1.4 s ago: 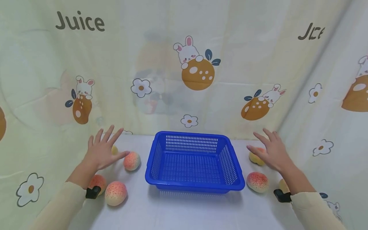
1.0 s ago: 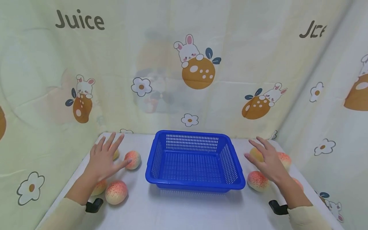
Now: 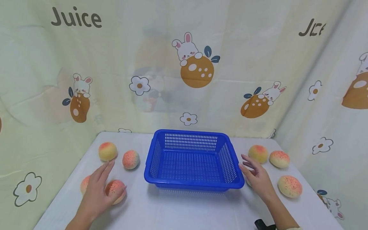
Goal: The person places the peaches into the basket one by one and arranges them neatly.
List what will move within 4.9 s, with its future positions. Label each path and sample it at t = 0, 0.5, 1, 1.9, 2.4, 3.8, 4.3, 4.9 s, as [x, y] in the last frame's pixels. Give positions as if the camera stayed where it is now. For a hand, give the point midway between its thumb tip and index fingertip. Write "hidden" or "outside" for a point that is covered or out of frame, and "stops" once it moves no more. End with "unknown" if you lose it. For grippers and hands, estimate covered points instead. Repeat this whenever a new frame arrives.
pink speckled peach: [116, 192] [116, 192] [116, 192] [116, 191] [116, 191] [117, 184] [120, 176] [127, 166]
left hand: [129, 171] [128, 181] [125, 185] [125, 185] [126, 184] [127, 179] [131, 170] [137, 160]
right hand: [245, 158] [245, 159] [244, 158] [243, 164] stops

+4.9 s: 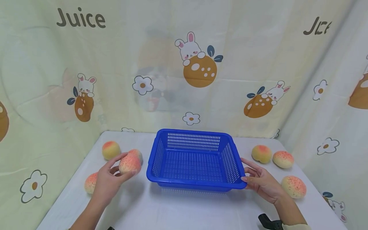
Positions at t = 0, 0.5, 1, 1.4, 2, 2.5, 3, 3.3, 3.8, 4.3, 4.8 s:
pink speckled peach: [130, 165] [138, 156] [148, 150] [155, 145] [164, 140] [175, 136] [188, 133] [194, 133] [203, 136] [208, 141] [214, 147]
left hand: [140, 159] [148, 151] [157, 145] [163, 140] [172, 135] [183, 132] [196, 130] [203, 129] [211, 131] [215, 137] [220, 143]

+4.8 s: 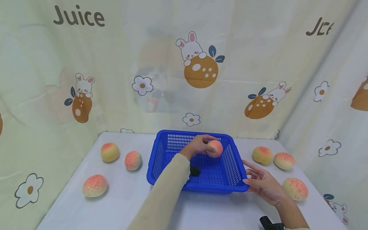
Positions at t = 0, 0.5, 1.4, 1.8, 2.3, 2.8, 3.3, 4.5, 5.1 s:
left hand: [221, 145] [222, 149] [222, 150] [221, 149] [221, 149] [216, 144] [218, 141] [193, 152] [163, 159]

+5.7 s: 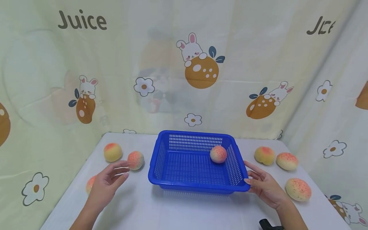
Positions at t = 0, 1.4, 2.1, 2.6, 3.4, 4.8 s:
oval pink and cream peach: [93, 185] [93, 185] [93, 185] [98, 185] [98, 185] [101, 183]
left hand: [137, 167] [106, 172] [109, 173] [110, 176] stops

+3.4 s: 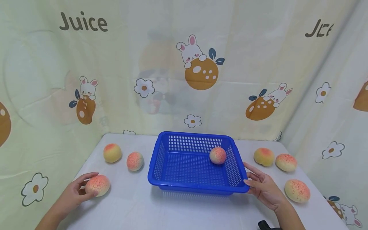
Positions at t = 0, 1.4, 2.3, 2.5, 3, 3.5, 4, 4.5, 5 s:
oval pink and cream peach: [98, 185] [101, 184] [107, 173] [109, 170] [118, 163] [130, 157] [139, 150] [150, 146] [159, 142]
left hand: [108, 180] [110, 179] [116, 168] [119, 165] [128, 158] [138, 151] [147, 144] [157, 141] [166, 138]

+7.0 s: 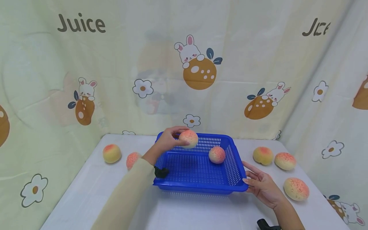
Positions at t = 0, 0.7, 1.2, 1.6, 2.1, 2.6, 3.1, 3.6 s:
oval pink and cream peach: [189, 139] [192, 142] [192, 147] [193, 149] [192, 152] stops
left hand: [196, 135] [200, 138] [201, 143] [201, 145] [200, 148] stops

